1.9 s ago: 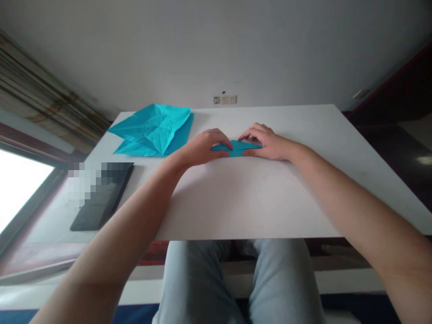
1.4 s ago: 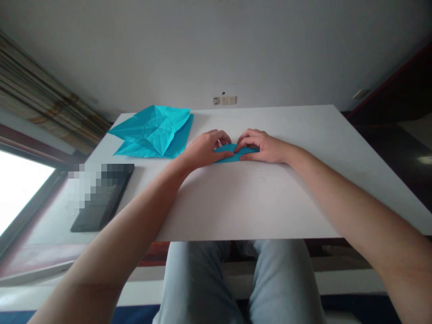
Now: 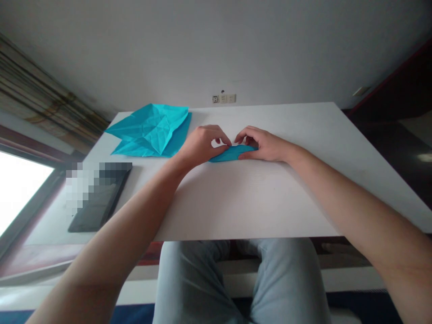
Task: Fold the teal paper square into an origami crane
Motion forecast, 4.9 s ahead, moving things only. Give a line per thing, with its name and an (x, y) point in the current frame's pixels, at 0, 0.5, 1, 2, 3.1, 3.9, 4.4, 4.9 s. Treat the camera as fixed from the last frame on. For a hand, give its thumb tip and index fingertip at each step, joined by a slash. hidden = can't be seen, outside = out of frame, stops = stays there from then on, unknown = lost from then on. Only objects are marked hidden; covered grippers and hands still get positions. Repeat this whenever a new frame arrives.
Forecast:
narrow folded teal origami paper: (234, 153) (234, 151) (227, 158) (233, 132) (236, 130) (236, 131) (238, 133) (243, 119)
left hand: (228, 146)/(230, 147) (232, 157)/(231, 150) (233, 152)/(223, 152) (239, 134)/(220, 136) (235, 127)/(221, 123) (239, 135)/(223, 129) (236, 138)/(228, 137) (242, 140)/(234, 139)
right hand: (237, 160)/(236, 146) (238, 152)/(239, 140) (234, 156)/(238, 155) (230, 141)/(238, 138) (236, 136)/(245, 135) (234, 137)/(242, 137) (232, 140)/(237, 139) (237, 136)/(247, 136)

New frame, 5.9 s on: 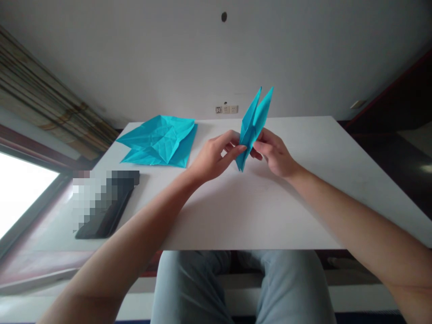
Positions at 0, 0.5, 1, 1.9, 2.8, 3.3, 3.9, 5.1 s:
narrow folded teal origami paper: (250, 132) (237, 127) (242, 135) (243, 139) (244, 141) (250, 138) (250, 138) (240, 147)
left hand: (249, 147)/(238, 150) (240, 131)/(236, 144) (238, 136)/(228, 136) (250, 147)/(239, 148) (245, 145)/(232, 137) (249, 158)/(242, 146) (242, 145)/(244, 143) (246, 139)/(235, 145)
right hand: (248, 142)/(255, 148) (250, 133)/(251, 133) (241, 144)/(244, 143) (239, 147)/(238, 148) (243, 142)/(241, 147) (241, 148)/(240, 148) (242, 148)/(241, 148) (237, 152)/(240, 154)

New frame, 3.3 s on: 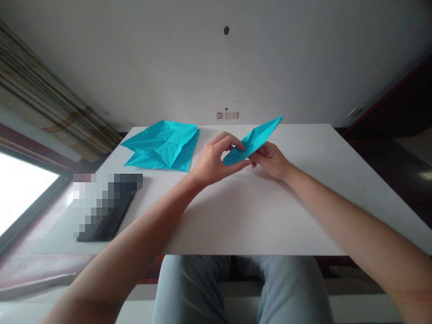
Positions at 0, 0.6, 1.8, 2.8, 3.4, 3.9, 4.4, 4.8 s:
narrow folded teal origami paper: (251, 144) (251, 144) (242, 153) (242, 173) (242, 171) (254, 138) (262, 130) (251, 141)
left hand: (250, 163)/(243, 151) (243, 151)/(245, 149) (247, 145)/(236, 151) (238, 131)/(229, 138) (236, 128)/(233, 141) (256, 159)/(241, 166) (248, 163)/(236, 150) (246, 153)/(237, 156)
right hand: (243, 154)/(241, 153) (243, 154)/(242, 154) (238, 157)/(241, 160) (239, 174)/(243, 178) (237, 171)/(238, 174) (251, 138)/(256, 145) (257, 130)/(262, 139) (248, 140)/(252, 147)

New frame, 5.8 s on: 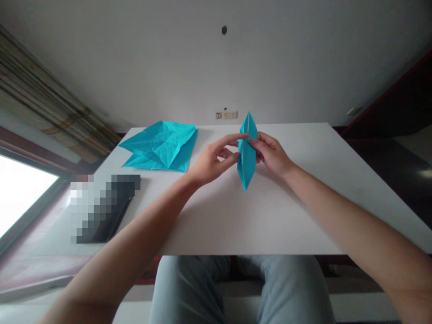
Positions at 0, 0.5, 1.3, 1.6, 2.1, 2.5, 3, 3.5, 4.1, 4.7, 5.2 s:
left hand: (240, 155)/(248, 139) (243, 154)/(245, 134) (244, 160)/(239, 155) (246, 163)/(240, 155) (246, 146)/(232, 154) (242, 150)/(231, 132) (248, 157)/(238, 146) (250, 159)/(237, 150) (246, 153)/(237, 149) (248, 154)/(233, 150) (245, 151)/(232, 150)
right hand: (248, 137)/(252, 147) (245, 143)/(247, 146) (242, 146)/(245, 146) (246, 148)/(239, 142) (239, 149)/(243, 149) (240, 148)/(246, 137) (245, 141)/(248, 148) (245, 146)/(247, 149) (244, 148)/(247, 150) (241, 148)/(254, 141) (240, 150)/(256, 141)

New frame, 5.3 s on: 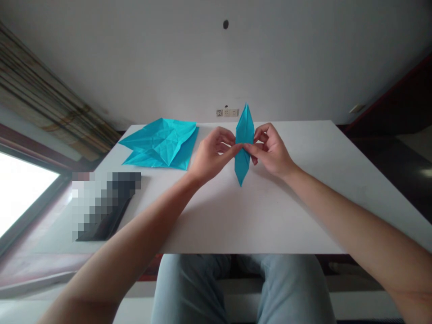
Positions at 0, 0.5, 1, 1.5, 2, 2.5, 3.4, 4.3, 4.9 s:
narrow folded teal origami paper: (244, 146) (243, 146) (243, 145) (241, 145) (241, 139) (243, 132) (244, 138) (251, 145) (253, 143)
left hand: (246, 147)/(232, 143) (248, 156)/(242, 137) (245, 148)/(240, 144) (245, 145)/(235, 140) (238, 134)/(225, 140) (243, 141)/(228, 146) (244, 142)/(231, 142) (236, 149)/(240, 142) (236, 150)/(238, 149)
right hand: (242, 146)/(258, 138) (242, 147)/(243, 135) (242, 146)/(242, 143) (238, 150)/(245, 155) (243, 144)/(245, 147) (244, 142)/(243, 144) (241, 153)/(243, 150) stops

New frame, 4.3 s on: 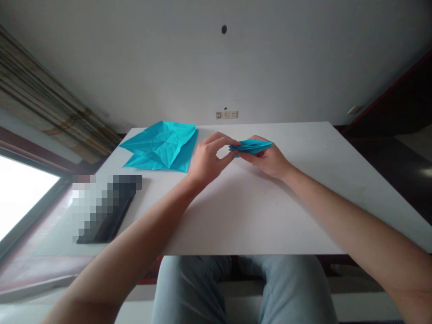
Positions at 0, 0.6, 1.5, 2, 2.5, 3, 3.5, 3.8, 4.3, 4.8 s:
narrow folded teal origami paper: (250, 147) (252, 145) (243, 139) (247, 145) (236, 145) (233, 147) (238, 140) (239, 145) stops
left hand: (235, 151)/(239, 144) (235, 152)/(238, 150) (236, 153)/(234, 153) (234, 150)/(234, 141) (238, 149)/(237, 144) (238, 151)/(239, 147) (241, 149)/(237, 149) (243, 147)/(234, 154) (243, 149)/(230, 134) (242, 149)/(234, 142)
right hand: (237, 153)/(242, 154) (238, 152)/(244, 153) (239, 152)/(242, 147) (240, 152)/(244, 148) (240, 157)/(240, 148) (241, 158)/(238, 149) (241, 152)/(246, 149) (240, 154)/(248, 154) (242, 149)/(245, 136) (243, 151)/(244, 131)

